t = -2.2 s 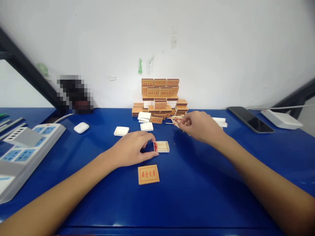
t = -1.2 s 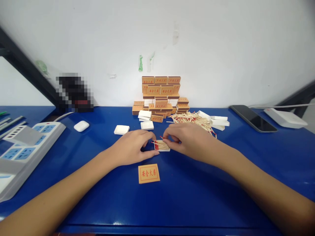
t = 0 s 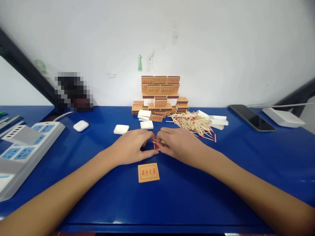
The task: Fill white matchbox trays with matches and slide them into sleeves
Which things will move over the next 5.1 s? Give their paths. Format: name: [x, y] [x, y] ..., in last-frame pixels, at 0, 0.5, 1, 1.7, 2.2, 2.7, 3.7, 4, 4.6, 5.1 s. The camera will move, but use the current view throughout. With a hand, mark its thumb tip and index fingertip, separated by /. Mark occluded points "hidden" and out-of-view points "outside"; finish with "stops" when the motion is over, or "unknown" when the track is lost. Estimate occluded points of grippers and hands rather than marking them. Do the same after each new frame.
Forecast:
white matchbox tray with matches: [157, 146] [160, 146] [161, 146] [161, 145] [160, 145] [160, 145] [161, 145] [161, 146] [159, 142] [167, 136]
left hand: [158, 151]/[150, 146] [158, 152]/[152, 144] [158, 152]/[153, 144] [158, 152]/[153, 144] [158, 152]/[153, 144] [158, 152]/[152, 144] [158, 152]/[153, 144] [158, 152]/[153, 144] [157, 149]/[152, 142] [150, 124]/[149, 118]
right hand: [159, 144]/[162, 144] [166, 143]/[166, 145] [164, 143]/[165, 146] [165, 144]/[165, 148] [164, 145]/[165, 148] [166, 147]/[167, 149] [164, 143]/[164, 146] [164, 141]/[165, 145] [167, 150]/[164, 142] [174, 141]/[173, 135]

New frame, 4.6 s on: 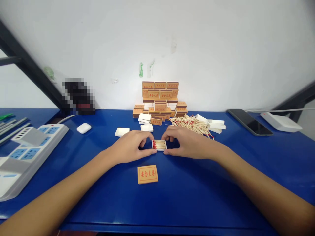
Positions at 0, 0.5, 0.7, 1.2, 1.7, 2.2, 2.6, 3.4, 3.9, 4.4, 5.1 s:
white matchbox tray with matches: [159, 145] [166, 139] [174, 137] [185, 134] stops
orange matchbox sleeve: [156, 121] [156, 121] [161, 122] [163, 125] [161, 129] [164, 127] [162, 123] [164, 122] [164, 121] stops
left hand: [156, 151]/[152, 145] [150, 127]/[149, 122] [160, 127]/[158, 121] [166, 128]/[167, 118] [161, 135]/[160, 122] [164, 133]/[160, 127] [159, 128]/[159, 120] [163, 126]/[161, 118] [159, 122]/[159, 118] [144, 103]/[140, 104] [139, 114]/[136, 110]
right hand: [166, 152]/[164, 145] [173, 144]/[172, 138] [182, 144]/[181, 139] [193, 139]/[196, 136] [191, 139]/[199, 137] [191, 139]/[199, 137] [191, 139]/[197, 137] [190, 139]/[196, 137] [190, 139]/[193, 136] [191, 138]/[199, 137] [191, 138]/[198, 138]

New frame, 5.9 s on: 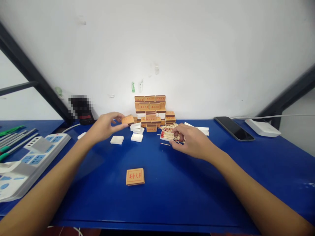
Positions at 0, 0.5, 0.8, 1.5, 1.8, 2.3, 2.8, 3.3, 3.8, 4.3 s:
white matchbox tray with matches: [167, 136] [161, 140] [161, 140] [161, 141] [161, 144] [161, 145] [160, 140] [162, 142] stops
orange matchbox sleeve: [127, 121] [146, 141] [146, 142] [147, 141] [148, 142] [148, 143] [148, 140] [150, 142] [151, 143] [149, 145]
left hand: [128, 125]/[125, 121] [145, 147]/[146, 138] [145, 148]/[146, 139] [146, 147]/[146, 138] [146, 147]/[147, 139] [147, 148]/[147, 139] [148, 146]/[147, 137] [151, 151]/[149, 138] [152, 151]/[152, 142] [153, 153]/[154, 143]
right hand: [172, 141]/[175, 138] [166, 147]/[166, 141] [166, 146]/[166, 141] [166, 148]/[168, 143] [166, 151]/[167, 145] [166, 150]/[165, 146] [163, 144]/[162, 137] [158, 140]/[159, 142] [159, 140]/[160, 141] [156, 142]/[157, 144]

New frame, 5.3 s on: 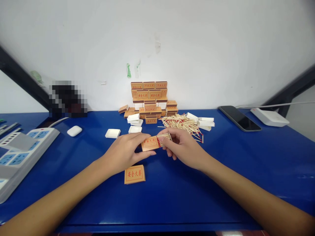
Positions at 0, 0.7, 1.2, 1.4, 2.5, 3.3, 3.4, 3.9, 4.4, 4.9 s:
right hand: [158, 138]/[158, 141] [157, 140]/[157, 140] [158, 136]/[156, 137] [158, 137]/[156, 137] [157, 140]/[157, 138] [154, 143]/[154, 139] [154, 142]/[153, 139] [156, 136]/[155, 143] [159, 133]/[159, 143] [156, 137]/[155, 141]

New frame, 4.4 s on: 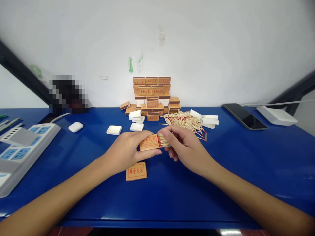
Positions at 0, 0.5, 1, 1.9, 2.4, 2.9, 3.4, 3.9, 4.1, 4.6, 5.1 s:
white matchbox tray with matches: [165, 140] [165, 138] [164, 140] [160, 138] [159, 138] [159, 137] [158, 136] [157, 136] [156, 132] [159, 136] [155, 137]
orange matchbox sleeve: [150, 142] [150, 142] [150, 143] [147, 141] [146, 141] [145, 140] [145, 139] [145, 139] [143, 136] [146, 140] [145, 140]
left hand: [160, 152]/[154, 140] [160, 151]/[154, 142] [162, 152]/[153, 144] [158, 150]/[149, 142] [157, 150]/[147, 142] [157, 148]/[146, 140] [156, 147]/[146, 139] [156, 146]/[148, 137] [155, 143]/[146, 133] [156, 147]/[148, 134] [157, 148]/[150, 137]
right hand: [162, 130]/[161, 140] [159, 134]/[158, 138] [161, 133]/[157, 137] [160, 141]/[160, 143] [164, 139]/[158, 141] [166, 137]/[164, 138] [166, 136]/[165, 140] [163, 136]/[162, 138] [166, 131]/[168, 134] [161, 141]/[160, 131] [157, 144]/[149, 130]

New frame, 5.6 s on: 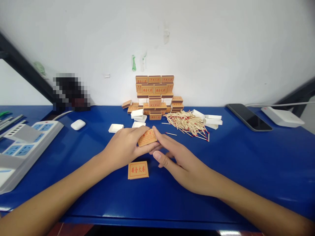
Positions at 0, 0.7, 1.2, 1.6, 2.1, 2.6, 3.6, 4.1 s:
orange matchbox sleeve: [148, 138] [150, 140] [155, 150] [157, 170] [164, 164] [170, 156] stops
orange matchbox with red lettering: [138, 170] [138, 170] [138, 170] [138, 169] [147, 160] [155, 153] stops
orange matchbox with red lettering: hidden hidden hidden [138, 181] [147, 172] [147, 157] stops
left hand: [158, 143]/[150, 135] [160, 148]/[152, 139] [163, 177]/[154, 133] [139, 190]/[135, 172] [152, 180]/[145, 164] [157, 170]/[150, 142] [131, 117]/[130, 112] [131, 117]/[128, 111]
right hand: [155, 154]/[149, 125] [157, 153]/[150, 131] [164, 164]/[159, 147] [169, 187]/[164, 171] [174, 180]/[170, 167] [172, 171]/[175, 157] [173, 146]/[175, 144] [177, 133]/[177, 134]

